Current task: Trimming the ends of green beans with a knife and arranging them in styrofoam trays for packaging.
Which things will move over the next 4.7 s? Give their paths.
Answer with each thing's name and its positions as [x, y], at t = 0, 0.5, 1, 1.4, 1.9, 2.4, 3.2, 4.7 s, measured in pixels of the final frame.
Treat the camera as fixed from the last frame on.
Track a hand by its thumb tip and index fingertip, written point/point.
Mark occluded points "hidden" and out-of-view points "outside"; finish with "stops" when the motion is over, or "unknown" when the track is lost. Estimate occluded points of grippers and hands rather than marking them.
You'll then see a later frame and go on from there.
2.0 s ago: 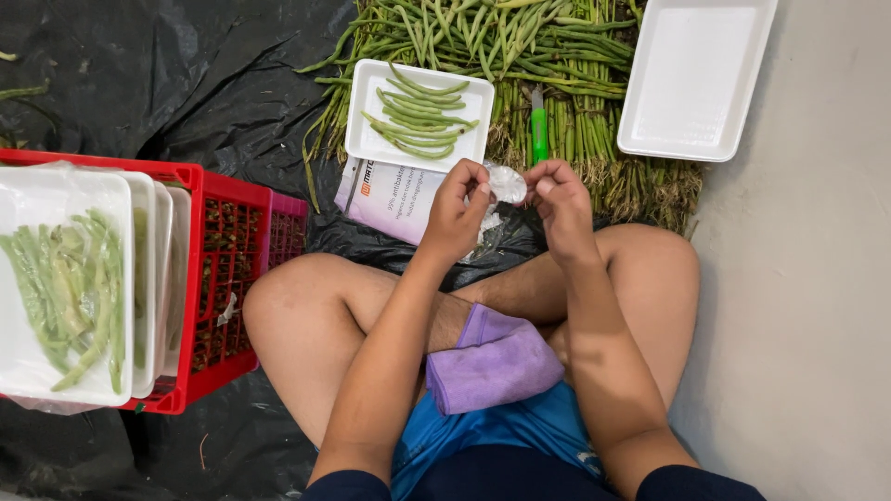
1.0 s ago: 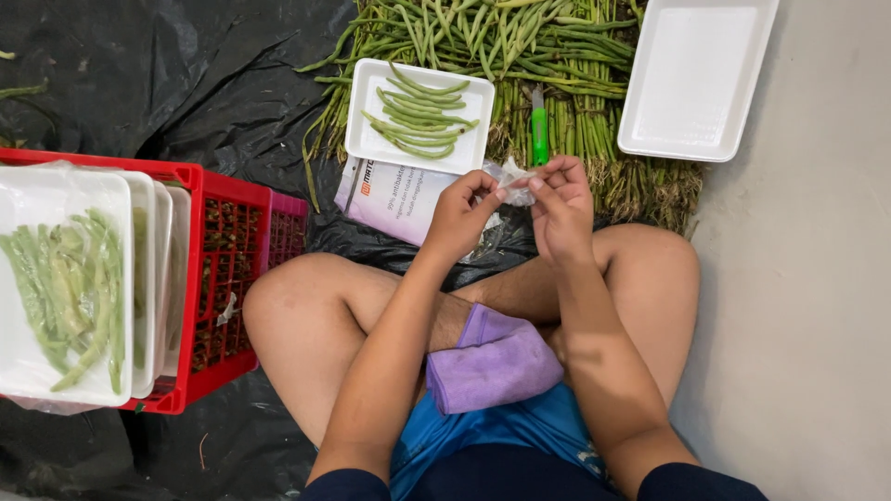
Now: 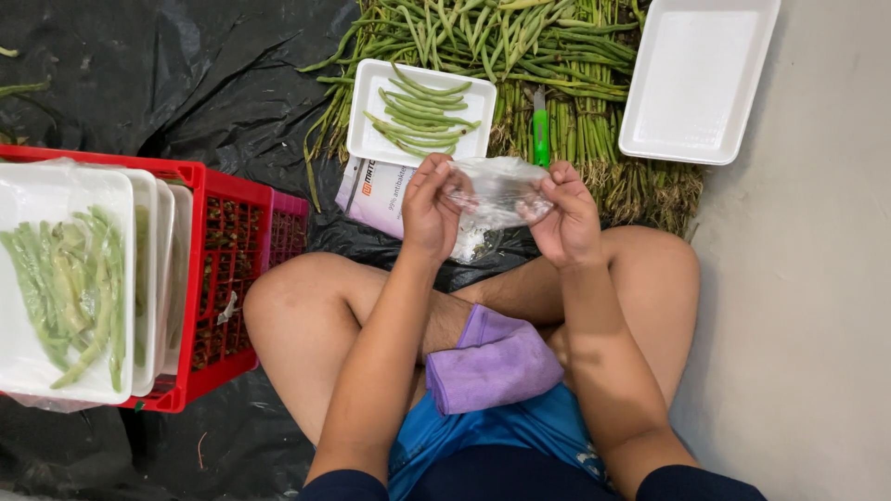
clear plastic wrap cover: [500, 189] [488, 217] [510, 196] [502, 194] [484, 192] [494, 201] [470, 196] [527, 209]
white styrofoam tray of green beans: [422, 116] [422, 116] [422, 116] [422, 116] [422, 116] [422, 116] [422, 116] [523, 209]
left hand: [442, 164]/[447, 163] [437, 167]/[439, 164] [468, 184]/[465, 189] [447, 164]/[443, 178] [430, 150]/[413, 154] [448, 172]/[455, 171] [411, 167]/[417, 167] [477, 210]/[479, 196]
right hand: [548, 180]/[562, 181] [521, 217]/[511, 216] [573, 182]/[562, 177] [554, 176]/[560, 183] [531, 179]/[541, 189] [535, 170]/[539, 185] [511, 185]/[513, 192] [575, 168]/[581, 170]

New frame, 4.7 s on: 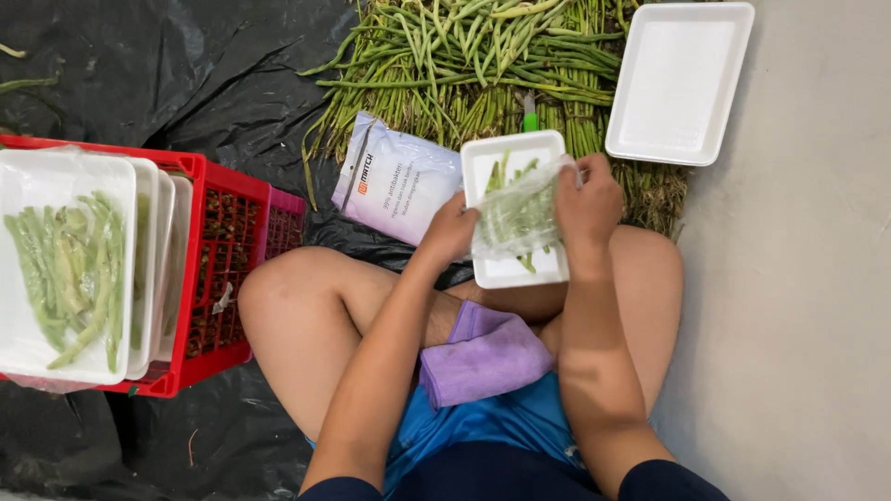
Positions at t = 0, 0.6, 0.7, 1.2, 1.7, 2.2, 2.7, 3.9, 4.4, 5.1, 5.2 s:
white styrofoam tray of green beans: [518, 209] [537, 232] [536, 233] [521, 243] [515, 249] [518, 252] [524, 245] stops
left hand: [473, 210]/[475, 197] [490, 218]/[496, 215] [486, 218]/[493, 217] [458, 192]/[464, 194] [453, 194]/[469, 199] [454, 201]/[471, 203] [460, 202]/[474, 184] [470, 219]/[478, 199] [474, 195]/[481, 180] stops
right hand: [569, 170]/[575, 172] [590, 164]/[579, 158] [589, 164]/[579, 159] [566, 170]/[555, 169] [556, 172]/[546, 179] [557, 172]/[550, 179] [561, 174]/[563, 175] [557, 190]/[573, 180] [561, 186]/[566, 180] [564, 183]/[570, 176] [565, 182]/[571, 176]

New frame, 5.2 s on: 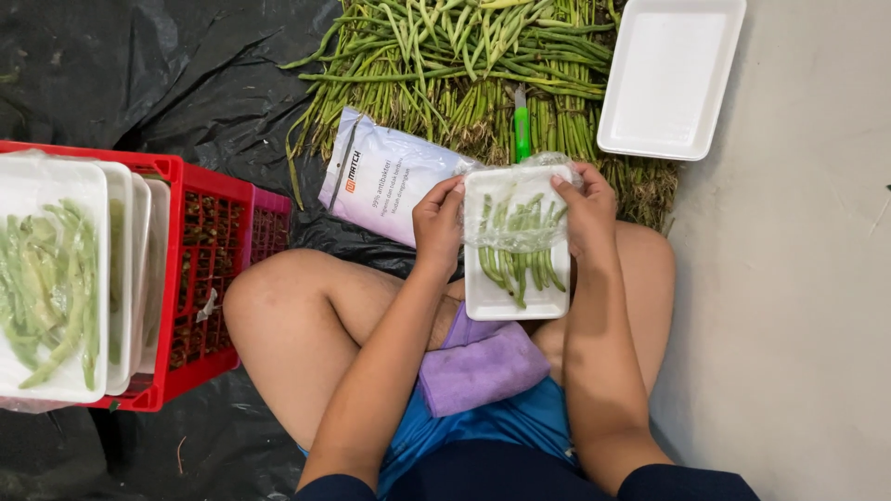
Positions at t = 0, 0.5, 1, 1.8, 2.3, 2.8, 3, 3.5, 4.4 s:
clear plastic wrap cover: [515, 206] [514, 206] [511, 210] [511, 201] [524, 191] [500, 182] [490, 177] [461, 164] [459, 158]
white styrofoam tray of green beans: [517, 244] [516, 243] [515, 244] [515, 239] [522, 219] [501, 206] [491, 197] [464, 172] [464, 162]
left hand: [458, 189]/[464, 178] [459, 198]/[470, 187] [452, 180]/[475, 199] [459, 182]/[458, 196] [482, 201]/[470, 211] [456, 196]/[440, 207] [446, 193]/[432, 206] [421, 185]/[408, 206] [420, 182]/[405, 204]
right hand: [554, 178]/[560, 171] [548, 178]/[552, 174] [548, 174]/[553, 168] [550, 171]/[552, 162] [570, 159]/[575, 150] [547, 178]/[567, 157] [537, 186]/[561, 159] [509, 208]/[527, 181] [488, 229]/[517, 197]

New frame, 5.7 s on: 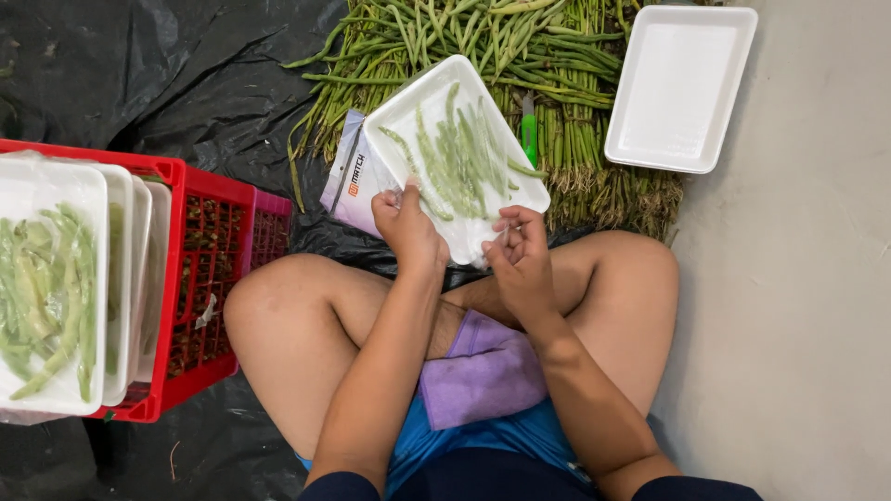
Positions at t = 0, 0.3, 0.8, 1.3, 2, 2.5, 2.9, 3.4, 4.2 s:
clear plastic wrap cover: [452, 156] [444, 151] [447, 151] [450, 151] [472, 155] [479, 160] [474, 157] [471, 157] [458, 154]
white styrofoam tray of green beans: [457, 159] [448, 152] [453, 151] [457, 151] [476, 155] [479, 160] [474, 157] [471, 157] [458, 154]
left hand: [410, 181]/[391, 201] [403, 177]/[386, 199] [414, 174]/[397, 200] [412, 178]/[394, 191] [436, 186]/[415, 201] [450, 196]/[425, 209] [441, 181]/[419, 199] [435, 174]/[414, 191] [414, 175]/[397, 191]
right hand: [487, 241]/[502, 214] [480, 244]/[507, 212] [486, 242]/[521, 212] [479, 246]/[497, 226] [544, 198]/[549, 201] [558, 185]/[560, 200] [564, 185]/[563, 192] [556, 189]/[559, 188] [563, 190]/[573, 173]

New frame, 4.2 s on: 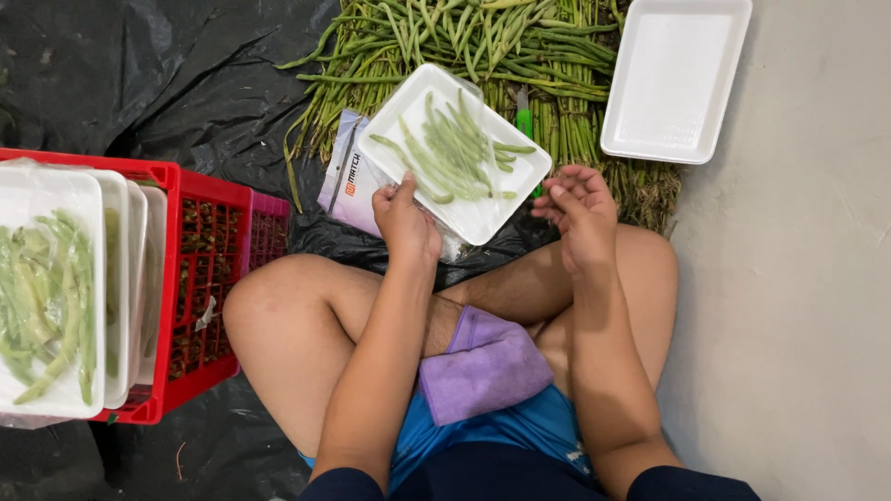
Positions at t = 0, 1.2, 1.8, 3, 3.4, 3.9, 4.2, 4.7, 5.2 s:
clear plastic wrap cover: [454, 153] [480, 150] [482, 159] [469, 153] [469, 154] [469, 152] [469, 152] [476, 153] [501, 182]
white styrofoam tray of green beans: [454, 153] [482, 150] [484, 159] [469, 153] [469, 154] [469, 152] [467, 152] [476, 153] [501, 182]
left hand: [410, 175]/[393, 191] [460, 177]/[456, 171] [459, 182]/[453, 166] [448, 182]/[425, 162] [449, 180]/[426, 160] [446, 180]/[422, 162] [443, 179]/[424, 161] [449, 181]/[439, 162] [416, 163]/[433, 152]
right hand: [560, 187]/[569, 170] [560, 173]/[563, 154] [569, 176]/[550, 169] [556, 180]/[552, 181] [562, 177]/[557, 180] [569, 173]/[563, 176] [567, 169]/[560, 173] [595, 162]/[574, 157] [564, 181]/[551, 171]

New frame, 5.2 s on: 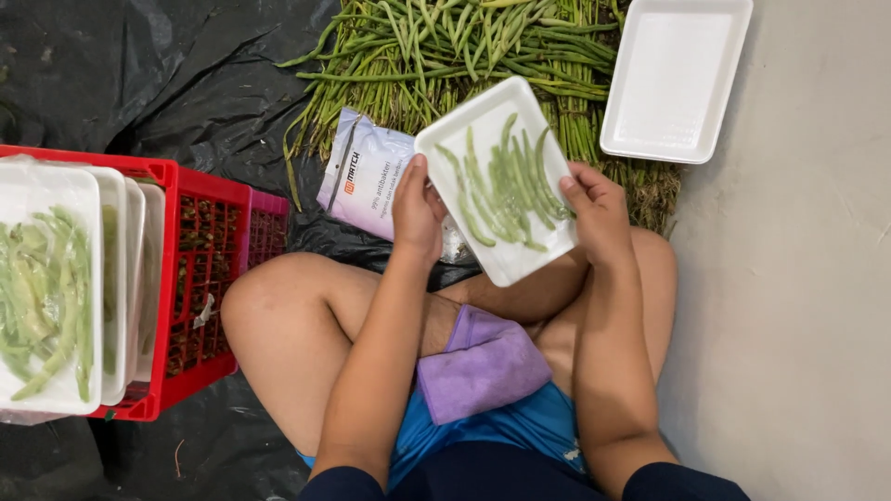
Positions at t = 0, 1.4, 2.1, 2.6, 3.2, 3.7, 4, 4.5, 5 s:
clear plastic wrap cover: [501, 181] [512, 188] [507, 222] [512, 230] [498, 259] [498, 272] [499, 275] [497, 276] [475, 282]
white styrofoam tray of green beans: [501, 181] [512, 188] [507, 222] [512, 230] [498, 259] [498, 272] [499, 275] [497, 276] [475, 282]
left hand: [416, 161]/[433, 150] [440, 163]/[437, 141] [430, 180]/[454, 179] [438, 189]/[447, 181] [439, 185]/[454, 195] [435, 179]/[456, 213] [440, 182]/[455, 215] [450, 184]/[450, 212] [423, 215]/[409, 198]
right hand: [564, 180]/[552, 170] [572, 182]/[563, 173] [562, 202]/[550, 190] [568, 207]/[555, 194] [544, 227]/[530, 214] [533, 235]/[520, 224] [533, 235]/[521, 225] [533, 233]/[520, 224] [520, 239]/[508, 227]

